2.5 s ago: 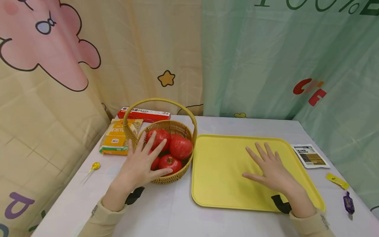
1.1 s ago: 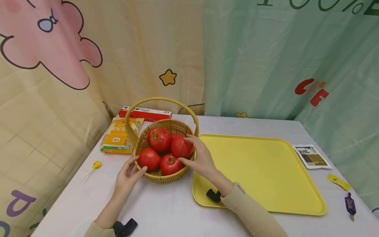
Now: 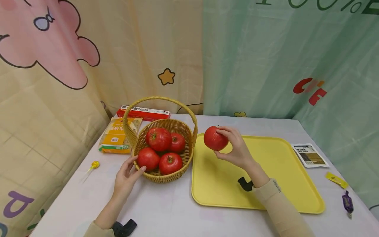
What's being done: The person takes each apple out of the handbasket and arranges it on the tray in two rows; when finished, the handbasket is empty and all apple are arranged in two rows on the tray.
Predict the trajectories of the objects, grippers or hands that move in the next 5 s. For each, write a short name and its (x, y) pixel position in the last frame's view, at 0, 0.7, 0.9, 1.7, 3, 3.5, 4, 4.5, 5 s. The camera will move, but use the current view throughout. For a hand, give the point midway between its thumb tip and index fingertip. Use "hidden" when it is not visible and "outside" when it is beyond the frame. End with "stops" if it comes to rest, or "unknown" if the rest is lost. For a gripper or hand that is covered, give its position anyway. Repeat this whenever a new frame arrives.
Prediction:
red apple: (159, 140) (159, 140) (159, 140) (159, 139) (247, 141) stops
right hand: (215, 143) (214, 146) (209, 137) (158, 135) (247, 138) (247, 140) (210, 126) (164, 156) (162, 165)

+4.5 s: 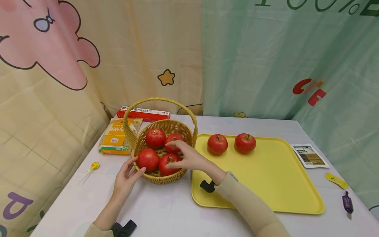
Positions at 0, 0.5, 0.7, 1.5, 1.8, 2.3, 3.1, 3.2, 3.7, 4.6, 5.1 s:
red apple: (170, 165) (170, 165) (174, 157) (270, 134) (273, 145) stops
red apple: (148, 159) (148, 159) (148, 159) (148, 159) (148, 159) (148, 159) (148, 159) (148, 159) (148, 159) (184, 154) (217, 173)
right hand: (164, 156) (162, 165) (168, 157) (271, 126) (274, 136) (273, 114) (154, 147) (150, 150) (145, 157) (180, 156) (212, 176)

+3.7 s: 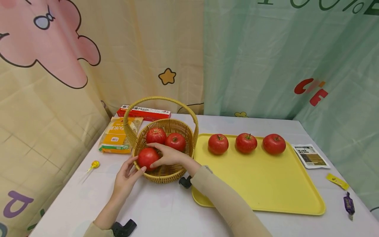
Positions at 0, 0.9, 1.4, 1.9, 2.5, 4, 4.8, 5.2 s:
red apple: (149, 159) (185, 154) (219, 174) (217, 180) stops
red apple: (175, 143) (175, 143) (175, 143) (175, 143) (175, 143) (168, 166) (189, 150) (247, 155)
right hand: (146, 156) (180, 156) (213, 176) (205, 171) (170, 140) (162, 158) (183, 153) (239, 157)

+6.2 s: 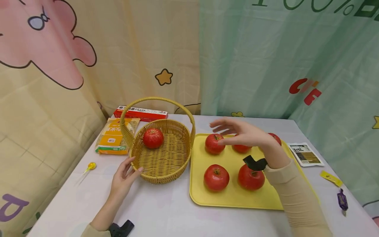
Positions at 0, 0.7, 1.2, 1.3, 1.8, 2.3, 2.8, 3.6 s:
red apple: (153, 138) (153, 138) (153, 139) (153, 138) (155, 143) (155, 147) (226, 133) hidden
right hand: (214, 135) (151, 128) (146, 131) (146, 131) (147, 140) (149, 146) (220, 133) unknown

